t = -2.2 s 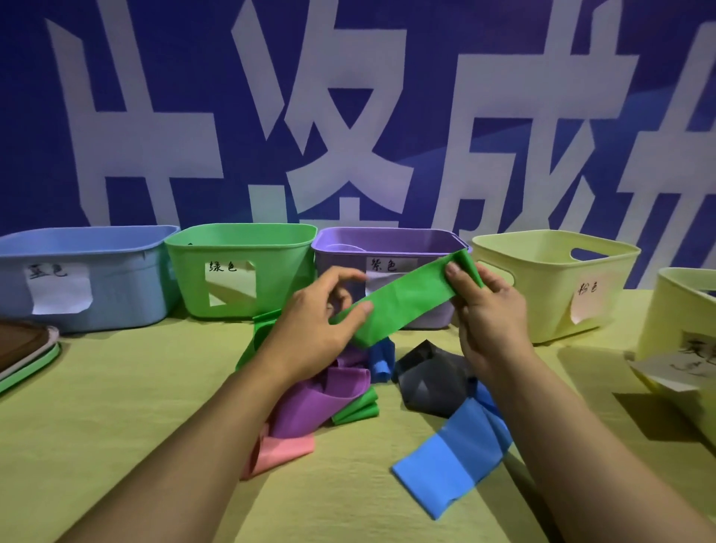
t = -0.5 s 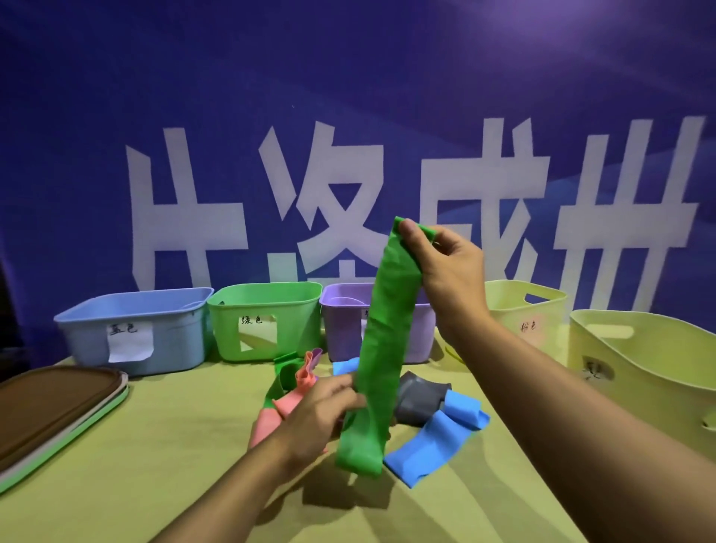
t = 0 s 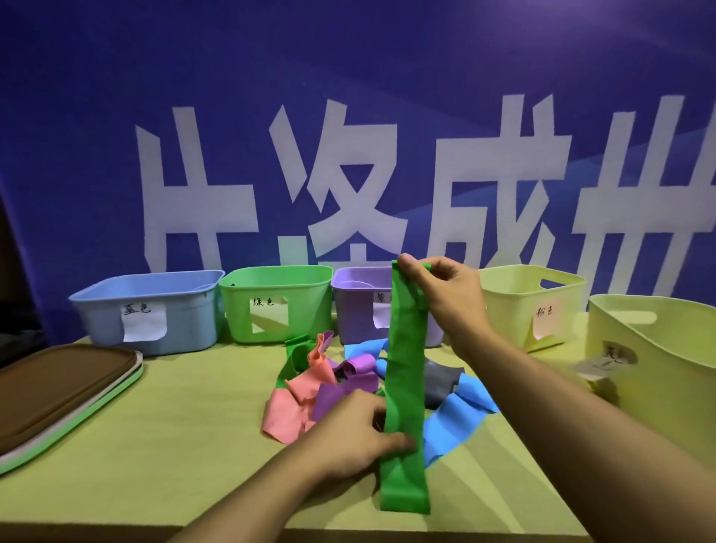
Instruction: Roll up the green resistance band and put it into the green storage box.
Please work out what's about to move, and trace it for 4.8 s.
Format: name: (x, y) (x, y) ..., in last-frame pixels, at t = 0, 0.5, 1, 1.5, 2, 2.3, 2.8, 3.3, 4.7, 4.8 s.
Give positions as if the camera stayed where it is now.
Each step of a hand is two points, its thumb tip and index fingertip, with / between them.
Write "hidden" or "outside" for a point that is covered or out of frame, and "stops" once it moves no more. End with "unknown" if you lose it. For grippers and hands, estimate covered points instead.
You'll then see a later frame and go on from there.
green resistance band: (405, 386) (393, 397) (392, 414) (392, 411) (393, 411) (392, 412) (391, 414) (392, 416) (395, 411) (396, 410)
left hand: (413, 441)/(415, 431) (398, 359)/(367, 361) (385, 311)/(387, 325) (373, 306)/(380, 309) (375, 311)/(380, 309) (378, 316)/(382, 309) (379, 323)/(384, 312) (387, 319)/(385, 314) (380, 329)/(378, 316) (382, 331)/(378, 314)
right hand: (400, 257)/(405, 274) (395, 284)/(398, 304) (400, 303)/(386, 322) (396, 311)/(387, 322) (397, 311)/(390, 322) (396, 315)/(390, 320) (395, 311)/(389, 320) (393, 315)/(391, 316) (393, 313)/(386, 326) (391, 317)/(387, 327)

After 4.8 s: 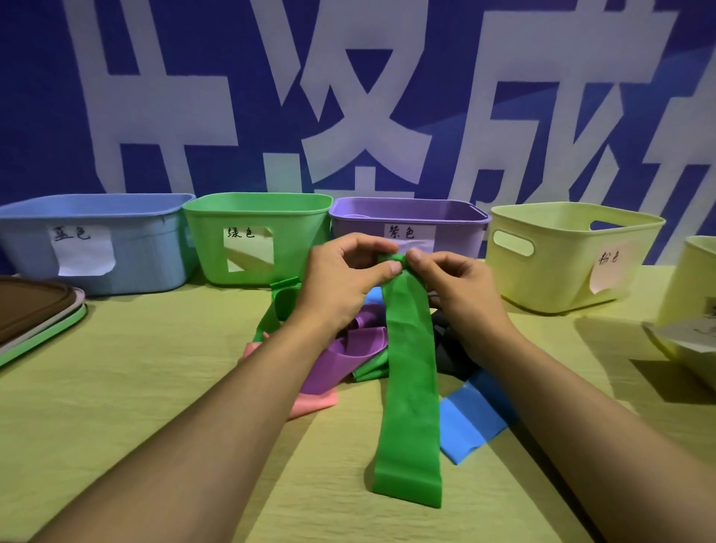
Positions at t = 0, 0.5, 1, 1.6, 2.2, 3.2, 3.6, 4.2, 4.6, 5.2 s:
green resistance band: (412, 377) (412, 369) (410, 368) (408, 353) (407, 346) (410, 348) (403, 349) (401, 334) (401, 336) (405, 330)
left hand: (397, 272)/(394, 250) (404, 249)/(397, 270) (401, 253)/(398, 267) (402, 268)/(395, 259) (389, 231)/(392, 275) (392, 247)/(386, 267) (397, 262)/(391, 258) (391, 240)/(398, 271) (398, 248)/(387, 304) (411, 264)/(407, 275)
right hand: (412, 254)/(405, 268) (407, 265)/(399, 256) (416, 245)/(396, 270) (410, 259)/(399, 263) (404, 262)/(398, 250) (396, 275)/(396, 270) (402, 261)/(393, 263) (410, 264)/(404, 248) (402, 273)/(394, 247) (411, 243)/(407, 287)

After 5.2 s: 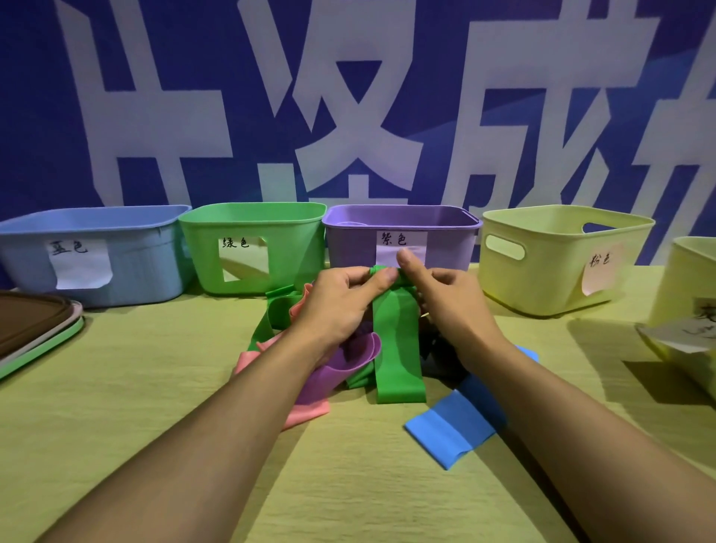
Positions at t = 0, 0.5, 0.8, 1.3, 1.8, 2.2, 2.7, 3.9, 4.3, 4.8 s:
green resistance band: (397, 336) (405, 325) (402, 324) (399, 316) (399, 316) (392, 305) (396, 305) (395, 283) (384, 282) (384, 258)
left hand: (401, 271)/(398, 281) (393, 275)/(398, 273) (384, 268)/(390, 267) (387, 281)/(388, 264) (393, 293)/(393, 262) (397, 258)/(389, 279) (395, 282)/(393, 279) (393, 271)/(396, 285) (390, 285)/(398, 275) (386, 266)/(385, 255)
right hand: (400, 250)/(399, 293) (398, 272)/(397, 270) (393, 275)/(391, 265) (404, 258)/(388, 287) (398, 272)/(388, 283) (397, 284)/(388, 272) (415, 248)/(393, 267) (395, 289)/(387, 275) (399, 284)/(389, 272) (396, 270)/(396, 246)

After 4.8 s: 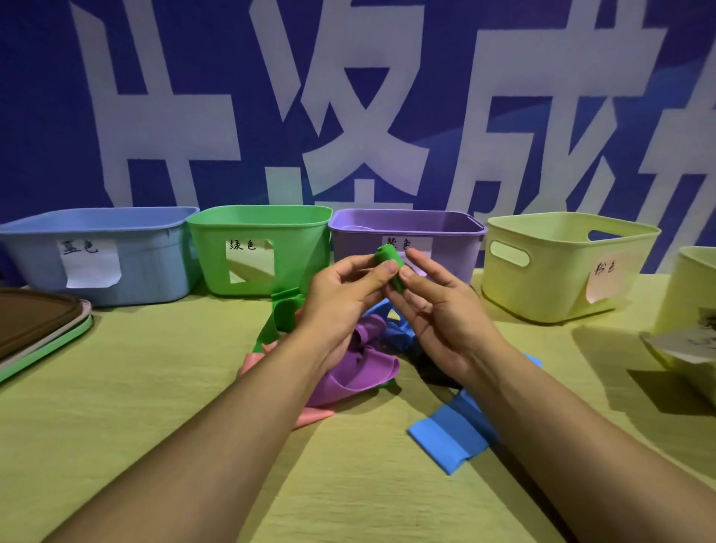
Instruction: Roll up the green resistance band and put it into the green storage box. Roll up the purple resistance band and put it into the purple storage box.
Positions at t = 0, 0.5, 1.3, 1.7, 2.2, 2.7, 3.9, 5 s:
green resistance band: (389, 263) (328, 210) hidden hidden hidden hidden hidden hidden
purple resistance band: (369, 330) (369, 330) (369, 330) (369, 330) (352, 326) (378, 291) (388, 280) (425, 281)
left hand: (392, 271)/(390, 260) (327, 212)/(323, 203) (327, 185)/(323, 190) (363, 272)/(366, 266) (327, 272)/(338, 269) (363, 296)/(368, 285) (354, 266)/(355, 275) (396, 278)/(386, 224)
right hand: (401, 275)/(401, 251) (384, 278)/(385, 260) (375, 285)/(386, 265) (384, 295)/(386, 280) (354, 327)/(369, 317) (411, 272)/(396, 286) (430, 266)/(430, 269) (459, 236)/(446, 245)

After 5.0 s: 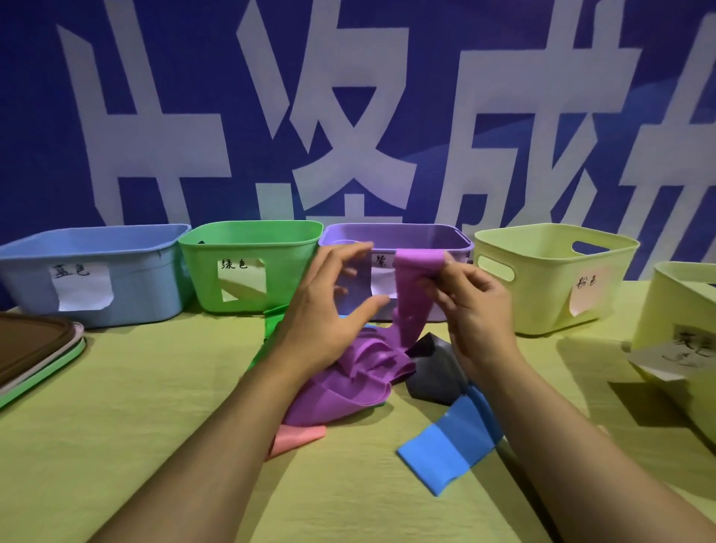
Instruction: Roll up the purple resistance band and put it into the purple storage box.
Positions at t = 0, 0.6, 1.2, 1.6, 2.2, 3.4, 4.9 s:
purple resistance band: (411, 308) (382, 315) (389, 286) (385, 267) (379, 273) (365, 251) (389, 340)
left hand: (384, 300)/(373, 249) (371, 269)/(372, 265) (396, 188)/(394, 177) (394, 70)/(378, 46) (365, 84)/(350, 74) (337, 33)/(325, 29) (389, 174)/(372, 171)
right hand: (444, 260)/(432, 268) (379, 291)/(377, 285) (379, 262)/(385, 241) (365, 198)/(358, 200) (389, 375)/(372, 386) (377, 374)/(363, 421) (395, 426)/(431, 418)

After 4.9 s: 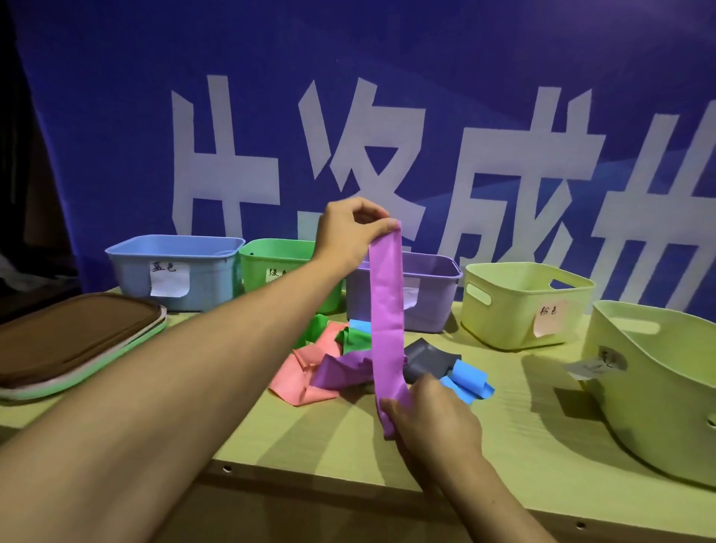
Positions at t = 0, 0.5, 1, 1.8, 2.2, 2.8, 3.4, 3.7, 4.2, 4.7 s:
purple resistance band: (387, 330) (390, 337) (391, 356) (389, 363) (390, 366) stops
left hand: (397, 224)/(386, 221) (399, 242)/(391, 238) (397, 272)/(391, 267) (394, 293)/(389, 282) (389, 290)/(388, 288) (386, 291)/(384, 291) (382, 300)/(386, 285) (376, 298)/(384, 287) (378, 300)/(387, 292) (379, 302)/(388, 293)
right hand: (387, 390)/(412, 390) (388, 412)/(409, 414) (415, 282)/(409, 293) (394, 300)/(388, 294) (397, 302)/(390, 294) (404, 304)/(393, 291) (402, 299)/(398, 293) (401, 299)/(393, 285) (399, 294)/(394, 291) (403, 293)/(396, 297)

